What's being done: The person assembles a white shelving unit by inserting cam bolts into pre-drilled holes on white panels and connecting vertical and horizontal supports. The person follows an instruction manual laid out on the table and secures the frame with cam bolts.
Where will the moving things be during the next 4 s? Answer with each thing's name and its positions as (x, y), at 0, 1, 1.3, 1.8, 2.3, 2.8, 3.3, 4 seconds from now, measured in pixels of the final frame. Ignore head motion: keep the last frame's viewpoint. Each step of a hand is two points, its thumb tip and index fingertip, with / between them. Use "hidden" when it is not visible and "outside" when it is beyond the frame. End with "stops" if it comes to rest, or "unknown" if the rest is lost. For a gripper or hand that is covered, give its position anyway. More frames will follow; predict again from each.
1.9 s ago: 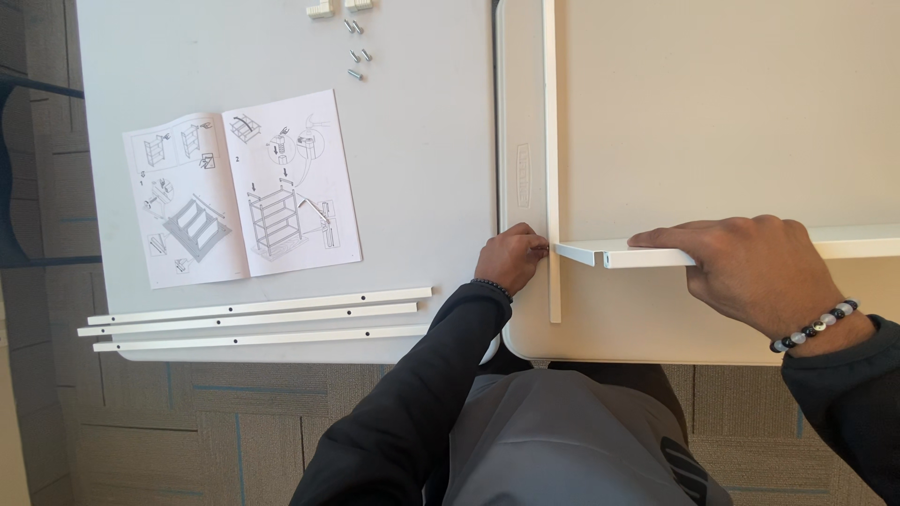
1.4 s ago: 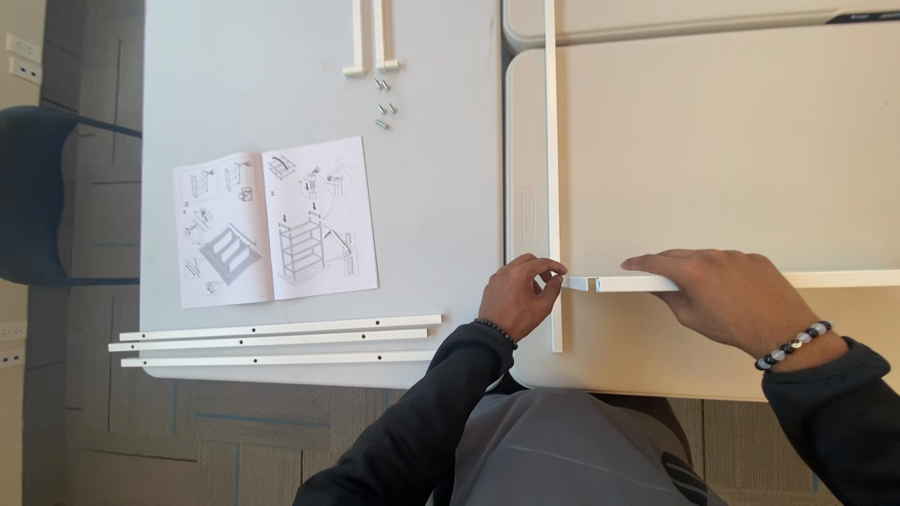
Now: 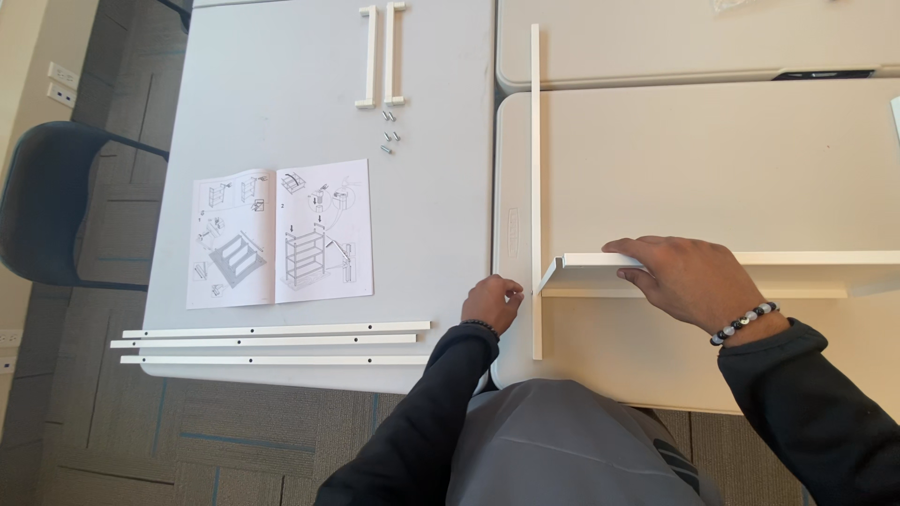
white shelf panel: (720, 273) (745, 272) stops
left hand: (518, 294)/(519, 292) (698, 302)/(713, 282) (855, 398)/(859, 387) outside outside outside outside outside
right hand: (626, 271)/(613, 253) (747, 315)/(745, 278) outside outside outside outside outside outside

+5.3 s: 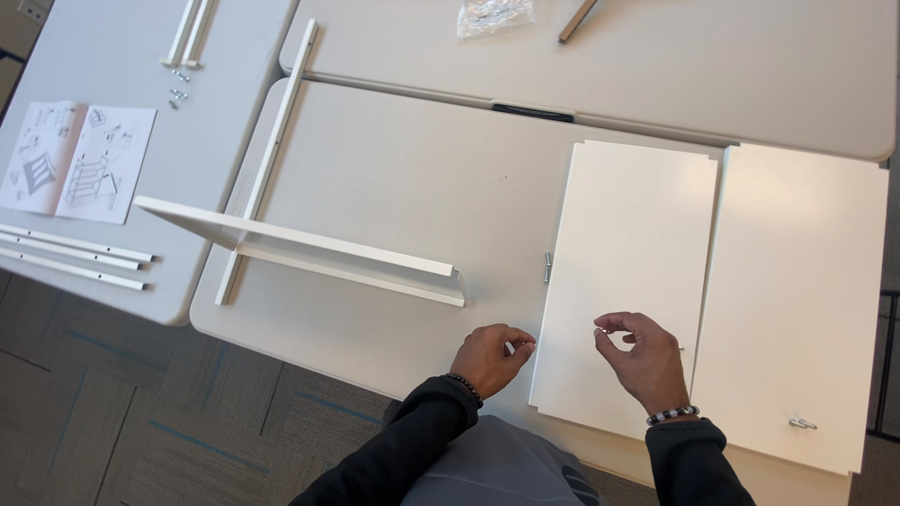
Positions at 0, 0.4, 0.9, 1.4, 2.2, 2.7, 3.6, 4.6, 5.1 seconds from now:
white square rail with holes: (67, 242) (67, 242) (67, 242) (67, 242) (67, 242) (67, 242) (39, 229) (15, 214) outside
silver bolt: (547, 271) (547, 271) (546, 270) (514, 276) (217, 372) (96, 327) hidden (47, 223) (40, 248)
silver bolt: (600, 330) (650, 335) stops
left hand: (528, 346)/(531, 342) (499, 353)/(503, 349) (492, 357)/(496, 352) (460, 354)/(466, 351) (146, 422)/(168, 414) (37, 385)/(62, 382) (56, 237)/(62, 230) (12, 216)/(26, 213) outside/(11, 220)
right hand: (592, 335)/(597, 324) (649, 342)/(645, 336) (551, 267)/(556, 264) (513, 276)/(521, 280) (227, 370)/(232, 376) (98, 332)/(112, 331) (125, 249)/(130, 244) (50, 232)/(56, 232) (47, 255)/(50, 264)

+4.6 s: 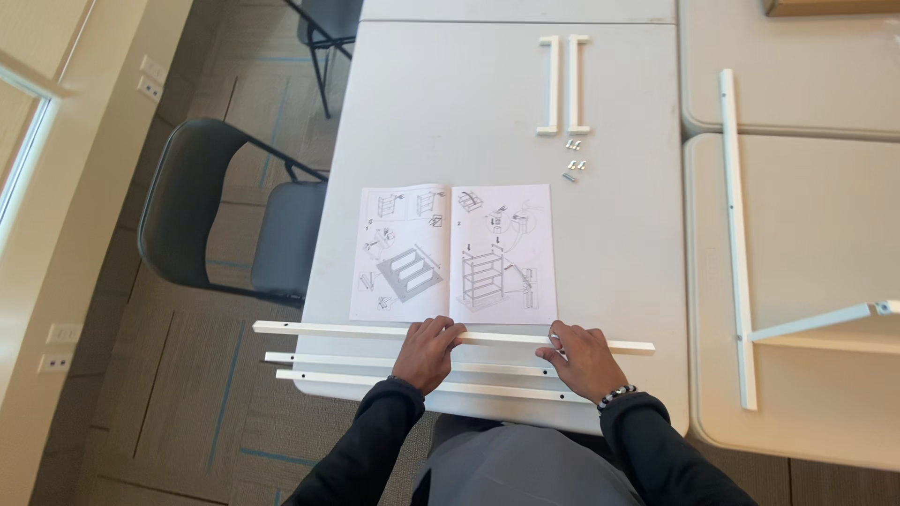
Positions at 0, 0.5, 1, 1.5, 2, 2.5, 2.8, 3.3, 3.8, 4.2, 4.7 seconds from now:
white square rail with holes: (454, 336) (572, 326) outside outside outside outside outside outside outside outside outside
white shelf panel: (837, 330) (837, 330) (837, 330) (837, 330) (837, 330) (837, 330) (837, 330) (837, 330) outside outside outside
silver bolt: (557, 344) (722, 385) outside outside outside outside outside outside outside outside outside
left hand: (461, 340)/(465, 332) (612, 379)/(602, 353) outside outside outside outside outside outside outside outside outside
right hand: (541, 354)/(557, 353) (688, 393)/(721, 407) outside outside outside outside outside outside outside outside outside

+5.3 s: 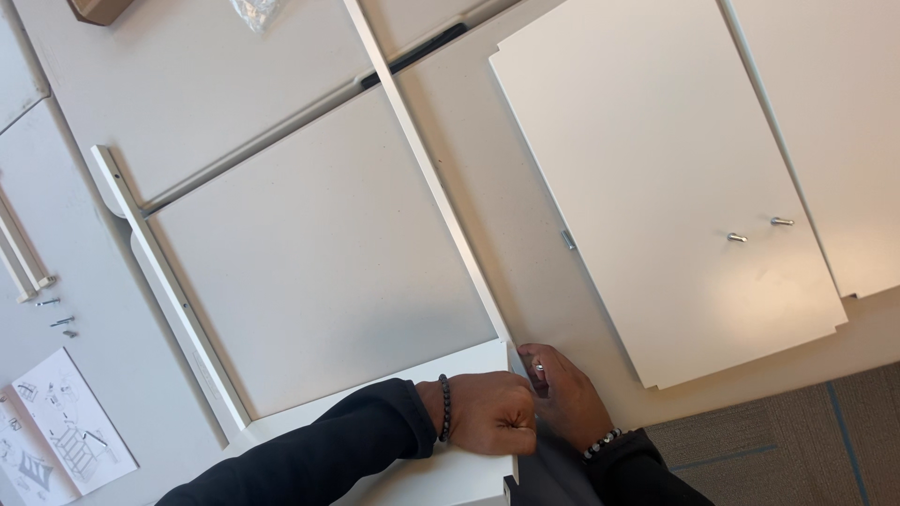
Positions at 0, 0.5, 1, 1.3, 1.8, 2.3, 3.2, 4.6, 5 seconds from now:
white shelf panel: (373, 436) (374, 439) (366, 444) (364, 447) (361, 449) stops
silver bolt: (539, 367) (546, 356) (519, 337) stops
right hand: (532, 392)/(522, 353) (545, 357)/(534, 370) (523, 339)/(523, 340) (521, 343)/(517, 338) (521, 345)/(517, 338) (524, 341)/(519, 336) (525, 342)/(522, 340) (525, 336)/(521, 333) (523, 336)/(517, 331)

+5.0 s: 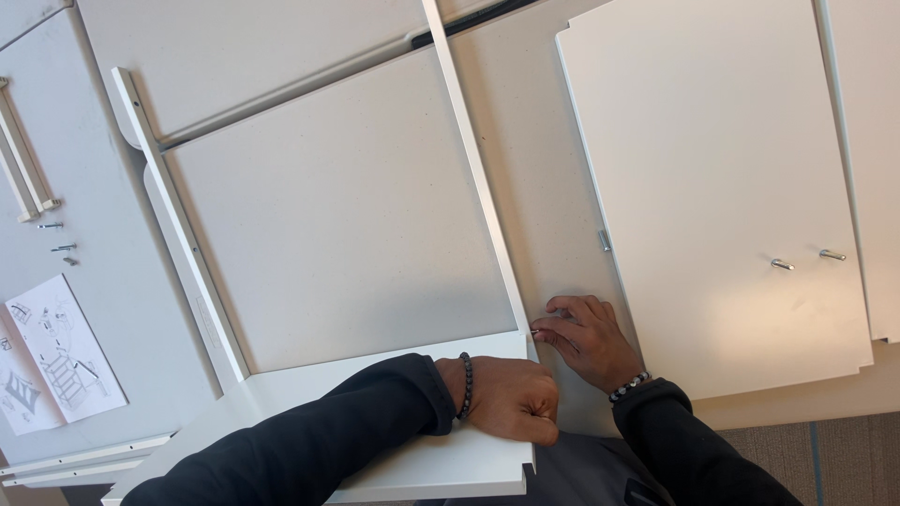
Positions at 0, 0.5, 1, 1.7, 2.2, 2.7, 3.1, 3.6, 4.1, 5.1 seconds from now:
silver bolt: (536, 332) (536, 334) (537, 330) (537, 329) (536, 331) (537, 332) (540, 340) (539, 353) (540, 350) (540, 342)
left hand: (548, 431)/(521, 411) (551, 433)/(517, 416) (550, 431)/(519, 410) (551, 427)/(521, 406) (553, 427)/(522, 406) (550, 427)/(520, 407) (551, 442)/(525, 421) (546, 457)/(520, 434) (541, 455)/(516, 431) (546, 462)/(517, 441)
right hand: (542, 333)/(537, 328) (542, 331)/(540, 330) (540, 330)/(539, 327) (544, 328)/(540, 329) (545, 329)/(539, 328) (545, 330)/(540, 328) (549, 339)/(542, 335) (547, 353)/(545, 354) (545, 352)/(545, 362) (543, 338)/(560, 362)

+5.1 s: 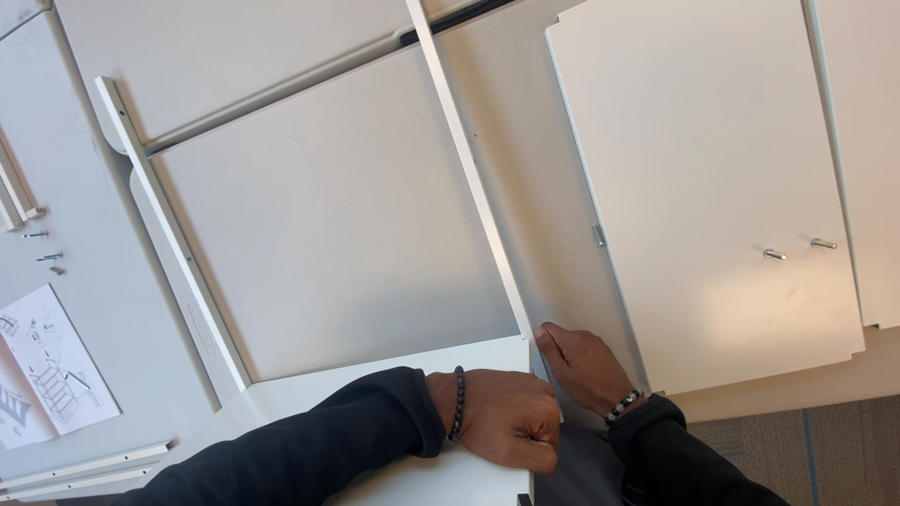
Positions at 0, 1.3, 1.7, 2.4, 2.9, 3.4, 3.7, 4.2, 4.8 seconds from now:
white shelf panel: (363, 434) (366, 438) (366, 437) (366, 436) (366, 433) (361, 418) (360, 417) (332, 437) (332, 437)
left hand: (546, 457)/(517, 437) (548, 463)/(520, 444) (547, 461)/(519, 442) (551, 458)/(522, 440) (552, 450)/(521, 433) (554, 414)/(520, 396) (552, 410)/(522, 395) (536, 425)/(582, 413) outside/(464, 457)
right hand: (540, 333)/(557, 357) (546, 336)/(548, 349) (544, 327)/(560, 358) (548, 339)/(549, 347) (541, 317)/(567, 357) (556, 318)/(551, 335) (558, 325)/(557, 348) (552, 338)/(551, 358) (517, 488)/(499, 453)

